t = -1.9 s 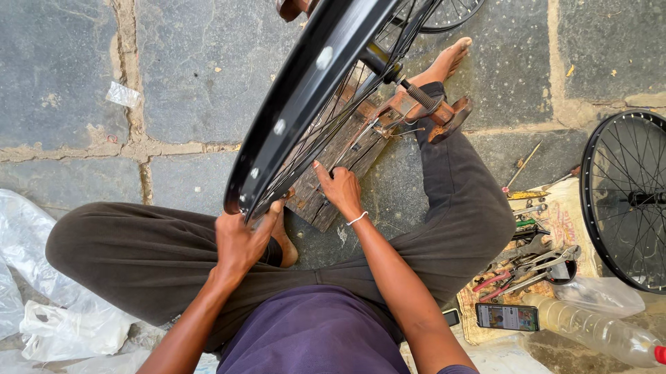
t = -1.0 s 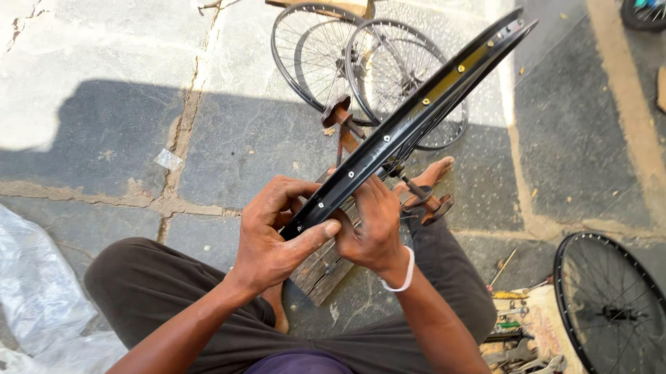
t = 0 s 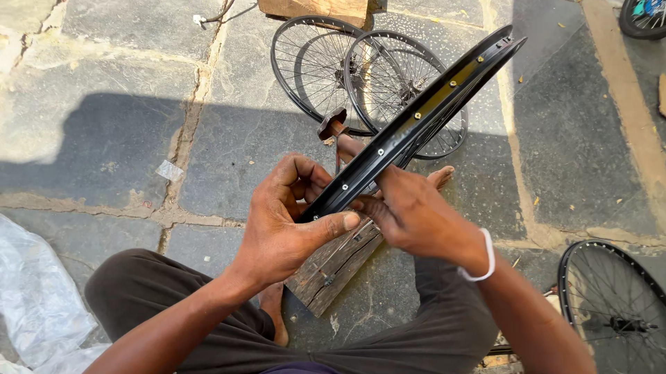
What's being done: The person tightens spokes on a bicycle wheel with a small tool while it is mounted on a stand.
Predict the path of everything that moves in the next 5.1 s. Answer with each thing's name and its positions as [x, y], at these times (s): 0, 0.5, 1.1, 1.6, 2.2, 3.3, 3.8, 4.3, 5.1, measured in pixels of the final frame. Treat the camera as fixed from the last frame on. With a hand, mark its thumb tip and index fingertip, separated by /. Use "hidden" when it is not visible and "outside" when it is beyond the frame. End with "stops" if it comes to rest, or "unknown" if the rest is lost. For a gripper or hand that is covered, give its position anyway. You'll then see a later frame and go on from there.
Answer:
black spoked bicycle wheel: [408, 130] [423, 142] [428, 147] [421, 138] [407, 147] [371, 182] [366, 176] [368, 162] [364, 168]
small metal spoke wrench: [370, 188] [377, 188] hidden hidden [392, 183] hidden hidden hidden [343, 245]
left hand: [353, 214]/[328, 181] [369, 215]/[346, 176] [367, 219]/[356, 184] [369, 219]/[360, 172] [374, 204]/[362, 137] [298, 269]/[294, 247] [295, 263]/[282, 248] [341, 218]/[323, 183] [287, 269]/[273, 246]
right hand: [359, 203]/[351, 144] [365, 183]/[383, 163] [359, 209]/[351, 171] [356, 204]/[381, 176] [396, 205]/[400, 195] [332, 246]/[343, 266] [330, 246]/[343, 266] [333, 256]/[344, 262] [339, 253]/[345, 246]

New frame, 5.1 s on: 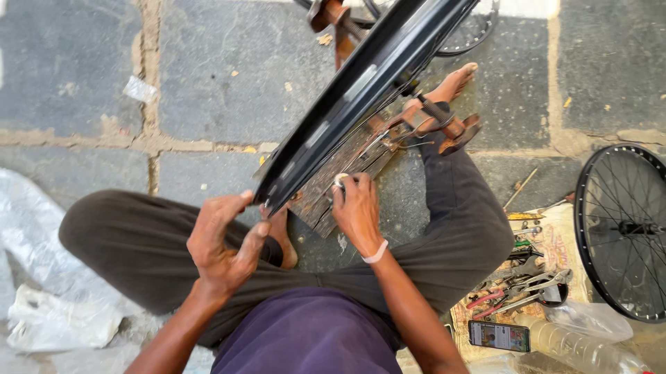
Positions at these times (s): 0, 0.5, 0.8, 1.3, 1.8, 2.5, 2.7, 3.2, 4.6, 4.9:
black spoked bicycle wheel: [364, 88] [403, 52] [419, 35] [420, 28] [430, 23] [441, 46] [434, 43] [424, 41] [415, 65] [389, 59]
small metal spoke wrench: [340, 180] hidden hidden hidden [356, 163] hidden hidden hidden hidden [316, 178]
left hand: [270, 223]/[249, 196] [300, 196]/[281, 138] [309, 194]/[292, 127] [327, 192]/[321, 109] [338, 188]/[318, 108] [337, 198]/[328, 125] [328, 199]/[320, 126] [315, 195]/[298, 126] [325, 202]/[307, 120] [270, 136]/[298, 152]
right hand: [335, 190]/[342, 181] [313, 187]/[294, 127] [291, 140]/[331, 119] [327, 142]/[359, 101] [321, 135]/[352, 104] [342, 163]/[363, 128] [342, 133]/[356, 107] [332, 177]/[307, 98] [349, 145]/[334, 120] [295, 195]/[292, 163]

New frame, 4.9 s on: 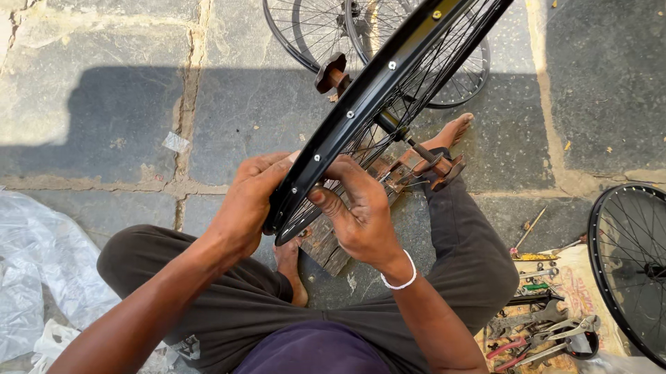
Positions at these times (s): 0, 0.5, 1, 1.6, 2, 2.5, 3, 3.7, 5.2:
black spoked bicycle wheel: [380, 99] [388, 92] [401, 90] [403, 83] [395, 85] [410, 78] [415, 88] [415, 81] [405, 131]
small metal spoke wrench: [325, 184] hidden hidden hidden [363, 185] [359, 170] [354, 155] hidden [350, 247]
left hand: [290, 158]/[312, 173] [262, 139]/[291, 133] [326, 202]/[304, 144] [326, 205]/[314, 149] [332, 202]/[326, 128] [334, 192]/[308, 149] [337, 194]/[318, 137] [337, 195]/[325, 142] [316, 201]/[307, 205]
right hand: [308, 196]/[306, 173] [367, 132]/[363, 127] [334, 181]/[330, 134] [321, 159]/[332, 139] [341, 169]/[350, 148] [343, 153]/[330, 116] [349, 161]/[347, 135] [330, 157]/[340, 131] [350, 249]/[351, 255]

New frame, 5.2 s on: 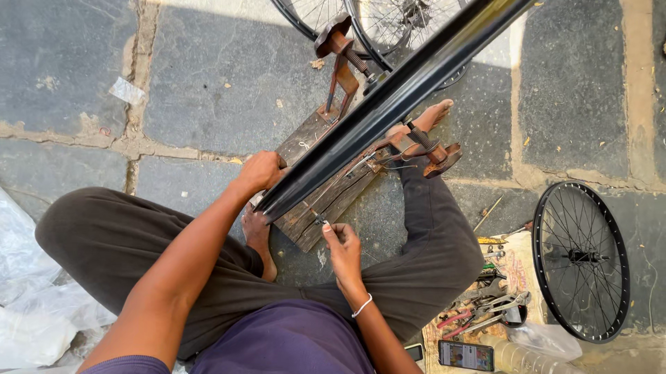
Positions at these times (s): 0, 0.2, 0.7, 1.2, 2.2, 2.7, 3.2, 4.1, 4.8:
black spoked bicycle wheel: [390, 104] [385, 102] [381, 104] [369, 116] [368, 125] [386, 118] [353, 132] [389, 113] [454, 80]
left hand: [289, 170]/[278, 173] [291, 170]/[278, 175] [299, 168]/[278, 179] [259, 149]/[260, 149] [278, 228]/[269, 204] [376, 174]/[353, 102] [283, 222]/[272, 207] [305, 221]/[292, 166] [354, 216]/[357, 138]
right hand: [326, 226]/[325, 231] [319, 225]/[322, 229] [312, 197]/[316, 186] [311, 198]/[316, 191] [316, 200]/[316, 189] [317, 205]/[327, 194] [315, 199]/[319, 190] [313, 196]/[318, 175] [342, 190]/[362, 161]

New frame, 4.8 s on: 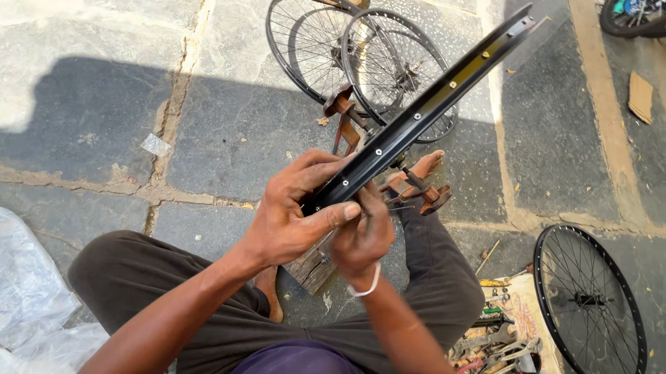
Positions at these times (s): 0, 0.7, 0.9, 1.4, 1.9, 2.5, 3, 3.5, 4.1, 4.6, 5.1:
black spoked bicycle wheel: [416, 119] [418, 127] [417, 128] [419, 128] [433, 120] [355, 165] [337, 176] [342, 174] [352, 171] [363, 171] [339, 181]
left hand: [356, 214]/[355, 160] [357, 212]/[350, 160] [359, 211]/[350, 166] [360, 210]/[345, 173] [378, 194]/[365, 132] [244, 230]/[250, 233] [281, 263]/[273, 245] [287, 259]/[280, 246] [291, 252]/[273, 227] [317, 234]/[309, 212] [290, 257]/[282, 254]
right hand: [345, 206]/[359, 184] [331, 213]/[349, 192] [352, 195]/[364, 165] [343, 195]/[358, 176] [385, 202]/[386, 191] [311, 235]/[327, 256] stops

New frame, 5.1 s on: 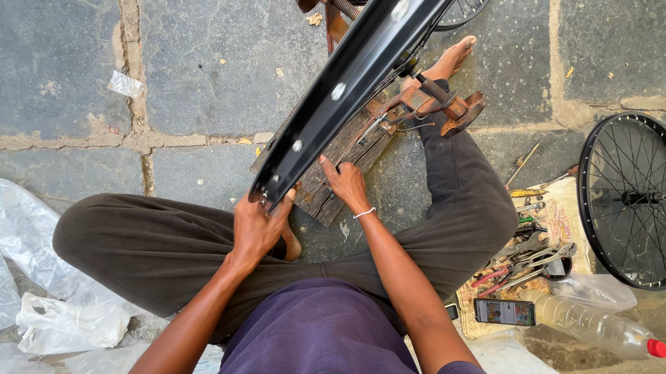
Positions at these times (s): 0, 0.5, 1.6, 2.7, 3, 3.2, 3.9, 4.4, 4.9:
black spoked bicycle wheel: [343, 91] [358, 82] [410, 31] [427, 32] [432, 26] [427, 29] [429, 24] [419, 51] [426, 27]
small metal spoke wrench: hidden [289, 207] hidden hidden [335, 146] [341, 142] [363, 130] [377, 123] hidden
left hand: [292, 194]/[283, 190] [278, 222]/[251, 174] [301, 230]/[289, 154] [320, 201]/[287, 127] [313, 214]/[270, 125] [312, 216]/[282, 135] [303, 222]/[277, 133] [172, 181]/[258, 135] [289, 171]/[281, 125]
right hand: [322, 160]/[341, 181] [292, 213]/[291, 191] [310, 173]/[308, 104] [341, 119]/[335, 98] [322, 150]/[317, 112] [309, 192]/[288, 111] [285, 157]/[321, 121] [367, 140]/[373, 108] [295, 183]/[346, 139]

